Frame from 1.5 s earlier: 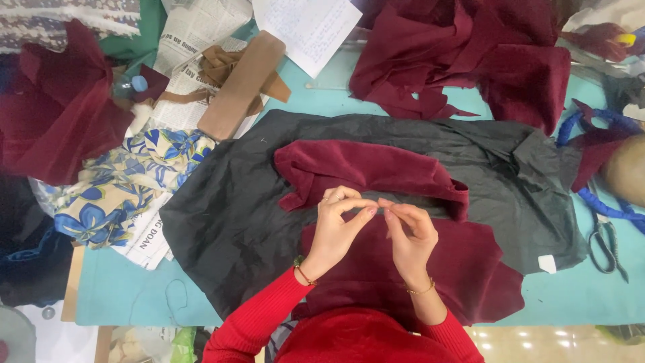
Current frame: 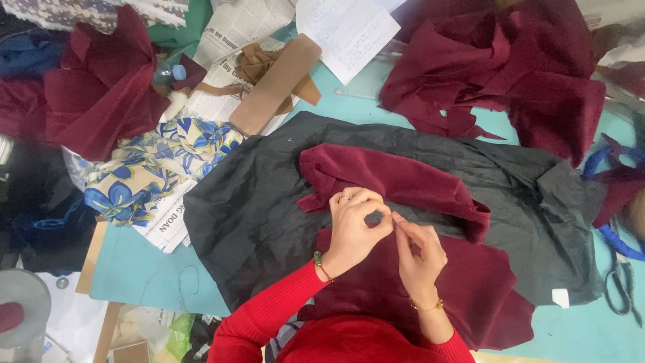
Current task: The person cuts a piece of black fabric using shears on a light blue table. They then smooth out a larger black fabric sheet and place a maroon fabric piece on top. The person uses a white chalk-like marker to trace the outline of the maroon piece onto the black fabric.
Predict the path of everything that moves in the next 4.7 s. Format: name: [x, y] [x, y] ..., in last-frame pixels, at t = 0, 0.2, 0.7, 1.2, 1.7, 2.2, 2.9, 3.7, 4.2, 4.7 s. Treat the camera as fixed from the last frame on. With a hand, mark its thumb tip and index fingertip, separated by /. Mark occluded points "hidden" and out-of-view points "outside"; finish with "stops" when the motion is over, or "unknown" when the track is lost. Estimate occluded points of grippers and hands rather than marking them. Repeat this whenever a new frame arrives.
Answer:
left hand: [389, 218]/[388, 220] [388, 217]/[386, 221] [375, 204]/[374, 210] [374, 201]/[365, 212] [389, 211]/[386, 212] [404, 220]/[404, 218] [400, 218]/[397, 222] [403, 223]/[401, 223] stops
right hand: [398, 225]/[398, 223] [398, 225]/[401, 223] [419, 225]/[426, 220] [417, 220]/[430, 210] [412, 220]/[429, 206] [410, 221]/[424, 214] [405, 224]/[416, 219] [407, 225]/[423, 218] [408, 224]/[421, 220] [404, 224]/[411, 224]

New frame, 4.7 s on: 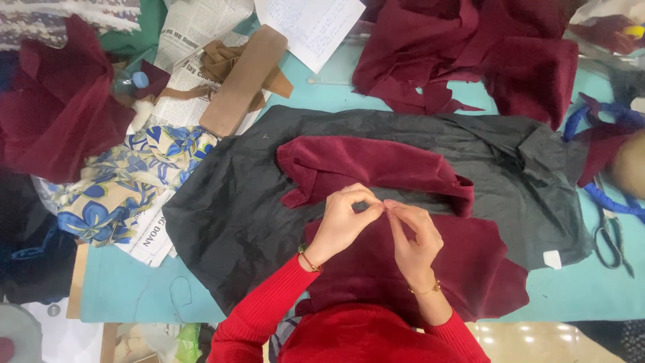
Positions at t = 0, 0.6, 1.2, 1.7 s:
long narrow maroon fabric piece: [375, 163] [375, 163] [375, 163] [409, 161]
left hand: [382, 209]/[383, 207] [359, 198]/[368, 206] [303, 183]/[280, 177] [293, 157]/[285, 173]
right hand: [385, 208]/[391, 208] [396, 214]/[412, 205] [443, 199]/[478, 179] [521, 154]/[534, 150]

